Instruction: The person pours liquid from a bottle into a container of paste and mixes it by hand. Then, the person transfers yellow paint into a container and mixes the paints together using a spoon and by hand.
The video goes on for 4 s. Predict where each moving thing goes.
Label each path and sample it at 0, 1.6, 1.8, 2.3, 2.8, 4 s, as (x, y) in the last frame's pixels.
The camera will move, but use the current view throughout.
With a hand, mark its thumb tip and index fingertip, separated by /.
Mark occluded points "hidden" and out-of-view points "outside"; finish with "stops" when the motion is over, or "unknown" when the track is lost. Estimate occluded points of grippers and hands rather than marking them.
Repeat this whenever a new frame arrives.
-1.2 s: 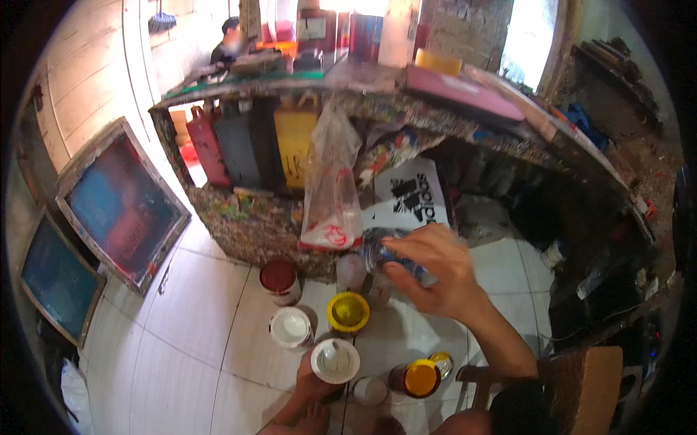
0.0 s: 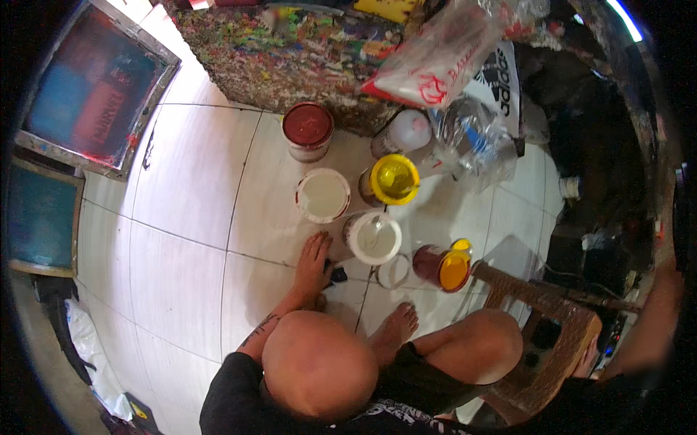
large translucent plastic bottle: hidden (431, 295) (433, 292) (434, 291) (436, 289) (409, 300)
left hand: (339, 267)/(327, 232) (359, 277)/(353, 216) (358, 275)/(350, 214) (366, 277)/(359, 215) (372, 273)/(367, 223) (368, 267)/(358, 222)

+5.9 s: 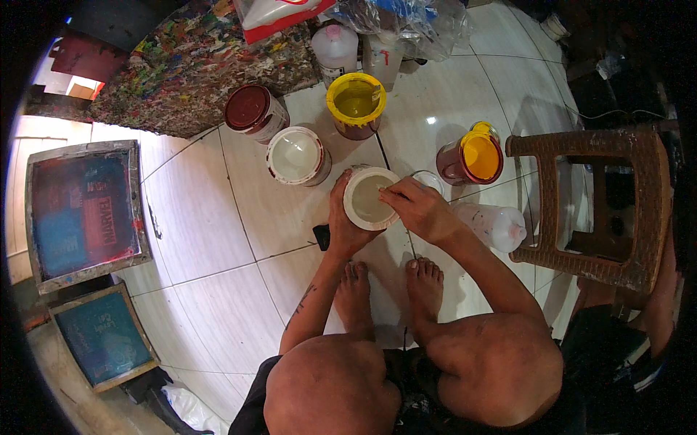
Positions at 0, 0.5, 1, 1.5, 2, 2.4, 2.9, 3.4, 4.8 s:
white-rimmed can of white paste: (371, 197) (370, 197) (368, 196) (367, 196) (376, 194) (376, 192) (381, 185) (381, 187) (372, 185)
paste-coated mixing spoon: (379, 192) (372, 205) (371, 194) (368, 205) (376, 206) (386, 211) (402, 216) (399, 216) (380, 201)
left hand: (388, 218)/(348, 175) (388, 217)/(347, 175) (386, 217)/(345, 175) (385, 215)/(343, 174) (390, 216)/(354, 174) (390, 213)/(365, 180) (390, 205)/(366, 172) (396, 208)/(364, 173) (394, 205)/(342, 169)
right hand: (393, 210)/(383, 201) (388, 220)/(377, 212) (387, 215)/(375, 206) (384, 216)/(373, 209) (396, 219)/(383, 210) (404, 225)/(394, 214) (423, 245)/(408, 234) (427, 226)/(411, 219) (404, 216)/(387, 204)

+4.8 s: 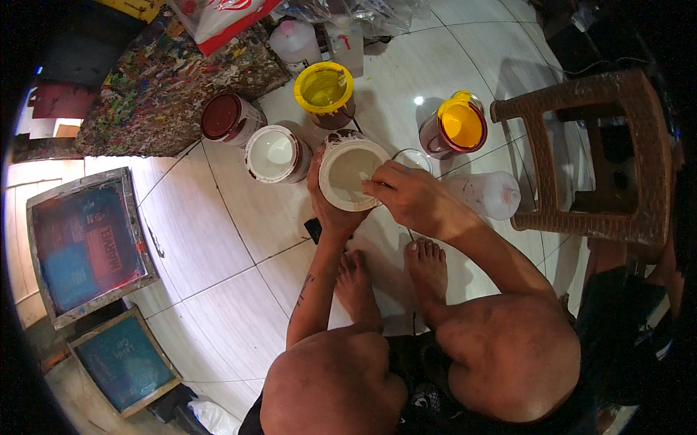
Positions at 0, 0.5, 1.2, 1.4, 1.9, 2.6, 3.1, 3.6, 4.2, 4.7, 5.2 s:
paste-coated mixing spoon: (363, 186) (358, 187) (371, 170) (367, 185) (370, 167) (362, 174) (369, 173) (358, 178) (358, 184) (356, 174) (359, 165)
left hand: (380, 188)/(319, 159) (382, 192)/(322, 162) (382, 188)/(321, 156) (381, 188)/(321, 155) (386, 193)/(333, 155) (383, 198)/(335, 166) stops
right hand: (388, 197)/(369, 187) (386, 197)/(367, 187) (393, 190)/(376, 178) (391, 196)/(373, 184) (389, 189)/(372, 178) (380, 187)/(367, 180) (380, 183)/(370, 178) (377, 184)/(365, 176) (373, 184)/(365, 176) (372, 185)/(365, 178) (374, 179)/(370, 175)

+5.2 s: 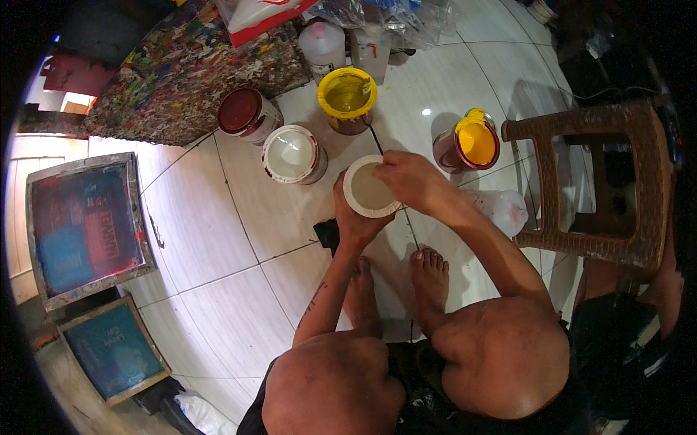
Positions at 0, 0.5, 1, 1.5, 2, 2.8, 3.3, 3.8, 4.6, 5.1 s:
paste-coated mixing spoon: (374, 173) (372, 175) (383, 193) (386, 186) (385, 192) (399, 184) (389, 196) (403, 183) (386, 195) (402, 192)
left hand: (396, 207)/(354, 170) (395, 208)/(352, 171) (397, 204)/(357, 163) (391, 201)/(353, 163) (391, 197)/(361, 164) (387, 197)/(367, 170) (385, 195)/(365, 172) (386, 197)/(365, 176) stops
right hand: (388, 188)/(383, 184) (388, 192)/(380, 187) (405, 205)/(389, 193) (402, 203)/(389, 193) (404, 201)/(392, 191) (403, 195)/(401, 191) (401, 201)/(399, 195) (407, 193)/(405, 189) (398, 195)/(397, 192) (412, 201)/(412, 198)

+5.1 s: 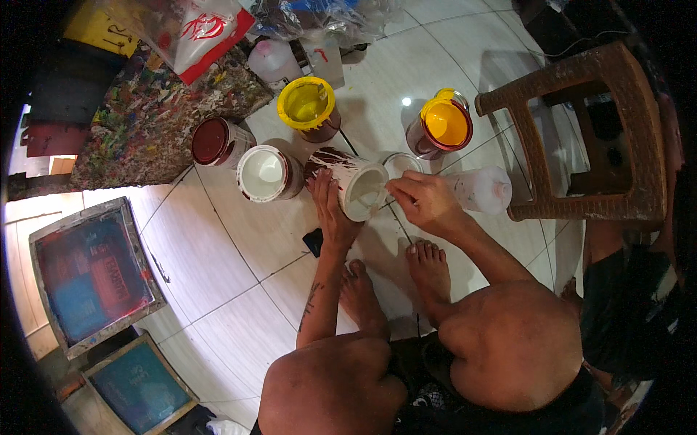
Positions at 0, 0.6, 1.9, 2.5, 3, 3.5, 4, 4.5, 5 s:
paste-coated mixing spoon: (380, 189) (378, 198) (368, 192) (364, 193) (364, 193) (361, 192) (358, 176) (350, 189) (351, 176)
left hand: (372, 199)/(336, 180) (373, 200)/(338, 181) (369, 197)/(336, 180) (367, 195)/(332, 178) (368, 196)/(330, 178) (368, 195)/(329, 177) (363, 192)/(321, 175) (365, 196)/(313, 165) (366, 199)/(320, 167)
right hand: (392, 196)/(391, 193) (388, 202)/(386, 197) (380, 191)/(379, 186) (376, 193)/(374, 190) (375, 193)/(373, 189) (374, 201)/(369, 192) (371, 193)/(365, 184) (367, 194)/(353, 184) (370, 192)/(354, 181)

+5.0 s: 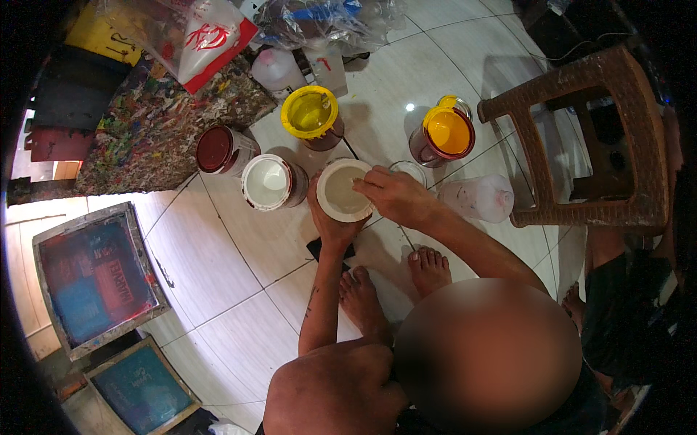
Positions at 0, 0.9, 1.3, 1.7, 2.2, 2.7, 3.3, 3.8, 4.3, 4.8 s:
paste-coated mixing spoon: (354, 184) (350, 200) (358, 194) (363, 183) (357, 192) (358, 198) (355, 200) (351, 205) (356, 191) (360, 196)
right hand: (373, 200)/(357, 189) (377, 211)/(359, 202) (381, 205)/(365, 193) (381, 201)/(366, 189) (380, 204)/(364, 194) (380, 206)/(365, 197) (374, 213)/(359, 201) (375, 216)/(358, 206) (379, 209)/(363, 198) (383, 208)/(368, 199)

